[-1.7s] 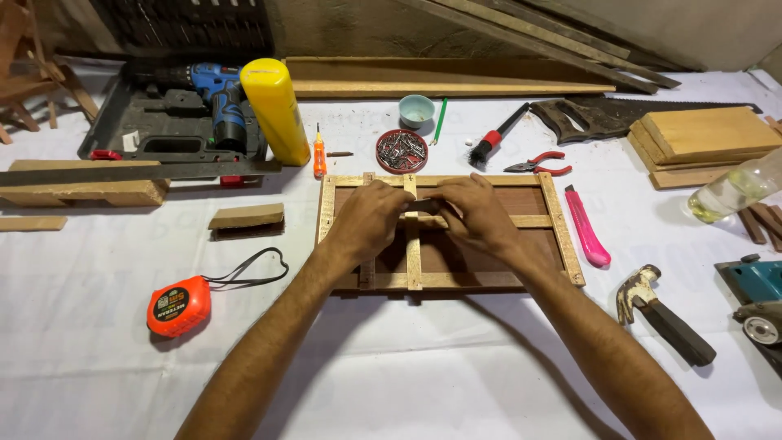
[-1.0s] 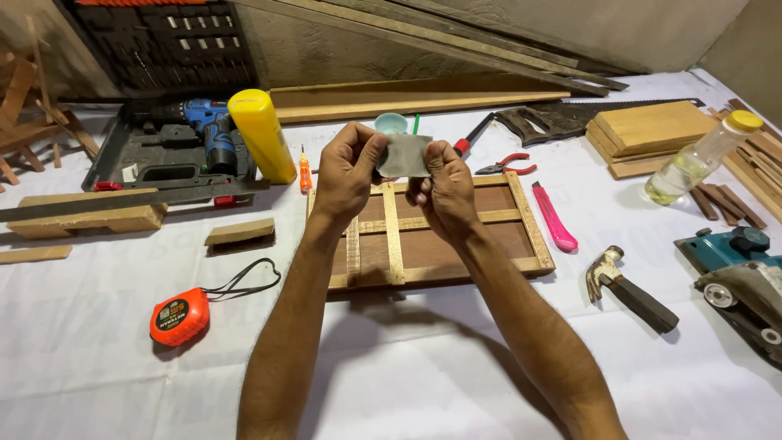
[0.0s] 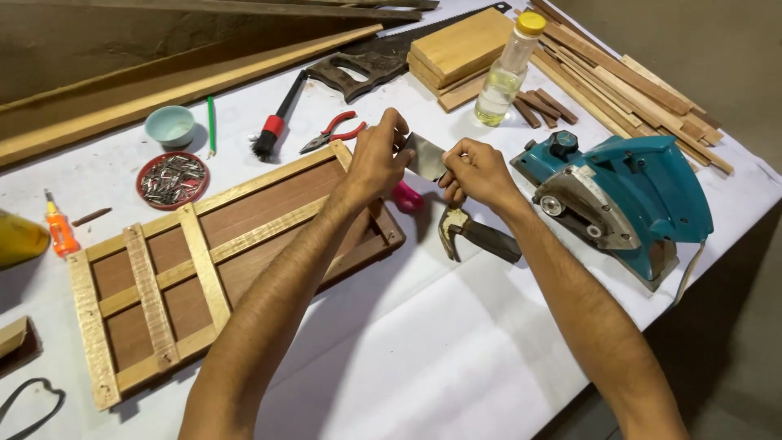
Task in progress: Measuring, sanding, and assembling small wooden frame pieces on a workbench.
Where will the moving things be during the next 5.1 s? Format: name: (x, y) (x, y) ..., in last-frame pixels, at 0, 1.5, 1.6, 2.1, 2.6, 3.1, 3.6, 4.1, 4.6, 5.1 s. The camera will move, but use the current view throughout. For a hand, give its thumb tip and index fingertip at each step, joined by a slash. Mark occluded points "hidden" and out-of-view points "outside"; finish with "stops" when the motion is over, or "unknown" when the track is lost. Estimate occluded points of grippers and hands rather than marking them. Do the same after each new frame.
piece of dark red sandpaper: (424, 156) (445, 155) stops
pink utility knife: (404, 196) (314, 167) (269, 204) (131, 284) (191, 304) (180, 295) (172, 262) (175, 295) (175, 278) (171, 257)
left hand: (411, 149)/(404, 134) (218, 199)/(222, 188) (205, 217)/(213, 207) (134, 252)/(155, 264) (205, 310)/(184, 297) (187, 311)/(172, 292) (175, 272)/(163, 261) (182, 311)/(164, 300) (181, 297)/(164, 285) (176, 275)/(159, 258)
right hand: (446, 154)/(446, 166) (317, 161)/(328, 173) (265, 182)/(271, 198) (147, 284)/(157, 295) (243, 336)/(235, 286) (229, 355)/(207, 281) (208, 329)/(198, 248) (221, 365)/(204, 278) (216, 352)/(202, 268) (206, 321)/(198, 242)

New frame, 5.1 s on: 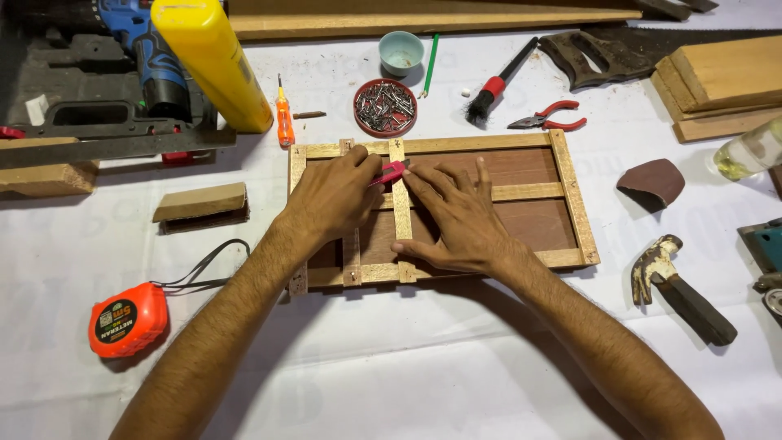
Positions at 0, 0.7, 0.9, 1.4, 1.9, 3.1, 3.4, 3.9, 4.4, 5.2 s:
pink utility knife: (382, 176) (387, 237) (387, 223) (382, 169) (384, 195) (388, 169) (393, 155) (482, 126) (475, 145) (470, 143)
left hand: (379, 194)/(368, 172) (382, 262)/(370, 236) (388, 249)/(370, 224) (380, 185)/(369, 164) (382, 214)/(368, 195) (382, 184)/(374, 167) (394, 169)/(378, 155) (472, 164)/(456, 137) (452, 182)/(473, 178) (427, 156)/(433, 163)
right hand: (396, 250)/(410, 172) (409, 325)/(413, 235) (406, 303)/(412, 221) (397, 237)/(406, 165) (399, 264)/(408, 190) (397, 241)/(411, 169) (405, 219)/(418, 152) (517, 106)/(487, 103) (501, 114)/(483, 109) (475, 132)/(457, 131)

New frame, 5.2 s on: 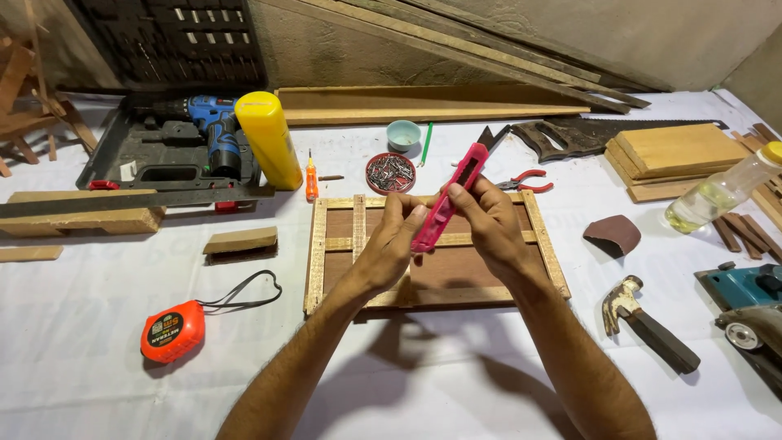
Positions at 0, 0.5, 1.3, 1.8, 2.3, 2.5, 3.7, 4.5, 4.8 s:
pink utility knife: (448, 199) (417, 205) (401, 200) (400, 213) (401, 208) (386, 187) (386, 237) (386, 285) (386, 263)
left hand: (418, 206)/(424, 213) (397, 196)/(413, 185) (378, 186)/(393, 186) (409, 208)/(411, 203) (401, 202)/(408, 204) (379, 199)/(383, 201) (381, 254)/(371, 242) (384, 299)/(369, 290) (381, 284)/(371, 267)
right hand: (451, 192)/(440, 192) (423, 219)/(415, 239) (429, 221)/(414, 226) (421, 225)/(415, 238) (421, 223)/(413, 227) (437, 214)/(442, 202) (400, 290)/(407, 234) (404, 340)/(407, 280) (399, 313)/(408, 256)

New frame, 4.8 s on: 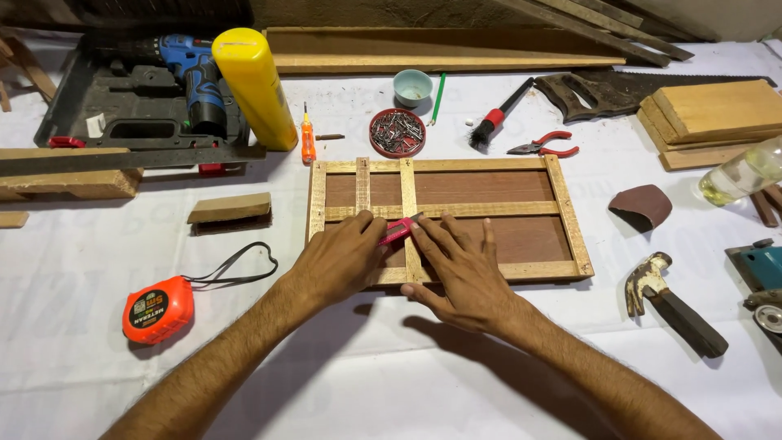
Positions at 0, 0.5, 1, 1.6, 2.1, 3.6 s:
pink utility knife: (391, 233) (390, 191) (456, 111) (462, 164) (447, 165) (443, 180)
left hand: (385, 258)/(374, 238) (387, 209)/(375, 195) (464, 145)/(436, 109) (467, 197)/(475, 147) (454, 192)/(452, 153) (424, 145)/(427, 147)
right hand: (405, 290)/(416, 226) (399, 240)/(412, 184) (478, 122)/(455, 115) (480, 150)/(465, 158) (464, 161)/(449, 167) (450, 181)/(446, 190)

